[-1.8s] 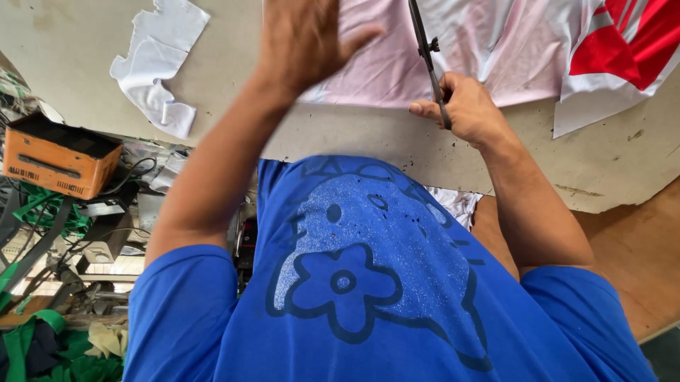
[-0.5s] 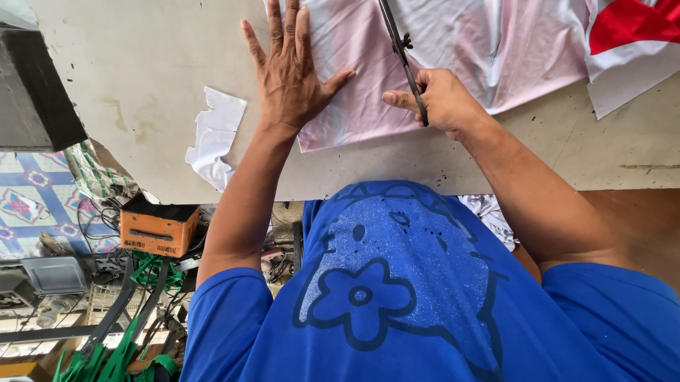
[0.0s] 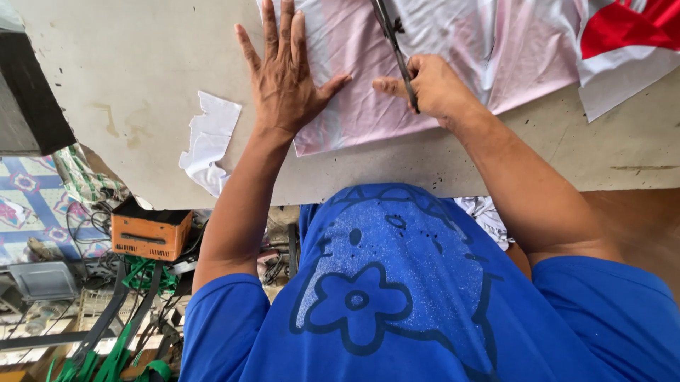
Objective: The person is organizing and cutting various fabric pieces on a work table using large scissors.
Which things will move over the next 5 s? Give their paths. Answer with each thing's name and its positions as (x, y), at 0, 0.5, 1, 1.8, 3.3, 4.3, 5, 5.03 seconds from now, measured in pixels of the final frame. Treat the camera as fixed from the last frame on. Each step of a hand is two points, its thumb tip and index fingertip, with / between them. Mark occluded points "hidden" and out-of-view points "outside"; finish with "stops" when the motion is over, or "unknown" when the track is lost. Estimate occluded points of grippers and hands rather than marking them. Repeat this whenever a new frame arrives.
large black scissors: (392, 34) (435, 75) (398, 115) (400, 100) (375, 82) (341, 65) (322, 62) (321, 62)
small pink fabric panel: (342, 69) (282, 93) (275, 97) (278, 102) (272, 95) (270, 96) stops
left hand: (354, 77)/(301, 8) (304, 37)/outside (313, 123)/(266, 61) (329, 76)/(277, 26) (333, 76)/(266, 24) (334, 79)/(266, 26) stops
right hand: (374, 84)/(402, 84) (440, 126)/(469, 118) (416, 165)/(448, 139) (412, 147)/(453, 123) (381, 138)/(425, 117) (351, 124)/(398, 97) (336, 120)/(379, 93) (336, 119)/(379, 94)

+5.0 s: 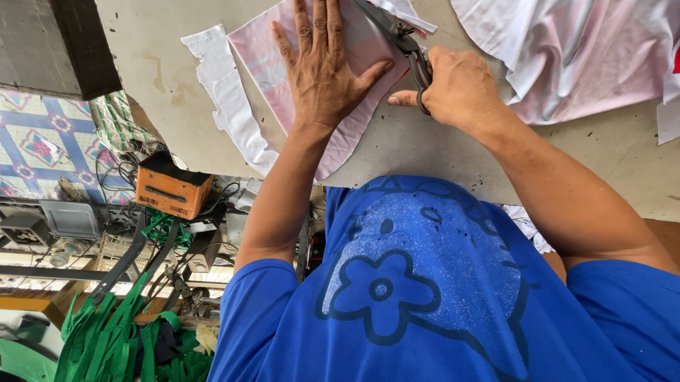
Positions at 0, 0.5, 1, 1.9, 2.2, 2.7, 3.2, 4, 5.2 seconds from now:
large black scissors: (402, 37) (394, 50) (393, 46) (434, 95) (443, 107) outside outside outside outside
small pink fabric panel: (317, 72) (328, 78) (329, 74) (334, 78) (334, 78) (334, 78) (359, 32) outside outside
long jagged white fabric scrap: (227, 98) (227, 98) (227, 98) (227, 98) (203, 108) hidden hidden hidden hidden
small white fabric trimming: (406, 13) (406, 13) (406, 13) (457, 76) (468, 91) hidden hidden hidden hidden
left hand: (394, 62)/outside (382, 52)/(333, 3) (379, 53)/(337, 3) (347, 71)/(320, 39) (269, 132)/(239, 111) (311, 175)/(305, 189) (318, 49)/(318, 45) (271, 84)/(261, 69) unknown
right hand: (386, 102)/(436, 81) (378, 106)/(427, 99) (379, 104)/(424, 95) unknown

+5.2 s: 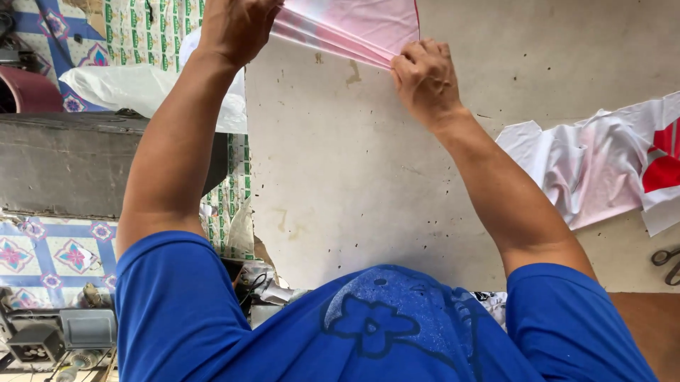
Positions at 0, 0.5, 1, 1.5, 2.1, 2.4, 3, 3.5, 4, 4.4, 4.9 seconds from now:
small pink fabric panel: (351, 23) (362, 20) (406, 65) (406, 65) hidden hidden hidden hidden hidden hidden hidden
large white and red printed fabric: (600, 164) (600, 164) (558, 170) (501, 172) (475, 191) (472, 191) (478, 203) (483, 208) (470, 200) stops
right hand: (399, 65)/(399, 68) (398, 93)/(388, 73) (493, 214)/(502, 211) (557, 254)/(568, 246) (634, 190)/(632, 188) (666, 198)/(662, 196) (488, 193)/(493, 183) (493, 219)/(493, 219) (478, 186)/(479, 174) (474, 176)/(474, 171) (474, 179)/(471, 176)

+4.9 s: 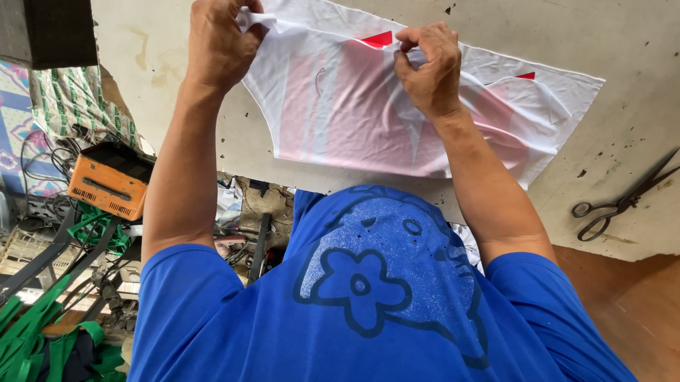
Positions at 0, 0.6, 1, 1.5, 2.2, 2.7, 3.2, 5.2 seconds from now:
large white and red printed fabric: (404, 101) (406, 100) (407, 99) (406, 100) (407, 99) (402, 102) (408, 110) (437, 88)
left hand: (263, 26)/(259, 19) (269, 19)/(236, 12) (269, 16)/(240, 1) (262, 19)/(234, 9) (258, 23)/(238, 1) unknown
right hand: (403, 51)/(398, 41) (409, 40)/(406, 16) (410, 40)/(407, 17) (408, 43)/(408, 18) (403, 40)/(410, 40) (401, 38)/(407, 41) (396, 109)/(404, 92) (535, 79)/(540, 73)

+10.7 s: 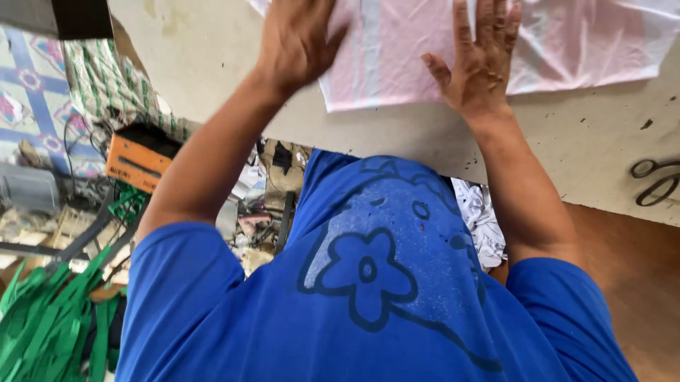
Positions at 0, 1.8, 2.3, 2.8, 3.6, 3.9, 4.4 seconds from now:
large black scissors: (661, 178) (543, 167) (401, 165) (384, 156) (378, 153) (371, 138) (359, 126)
large white and red printed fabric: (467, 45) (467, 45) (467, 45) (410, 74) (423, 68) (437, 55) (447, 41)
right hand: (425, 56)/outside (535, 165)/(516, 166) (394, 223)/(407, 218) (379, 198)/(397, 199) (373, 189)/(400, 195) (366, 177)/(385, 183) (365, 156)/(383, 167)

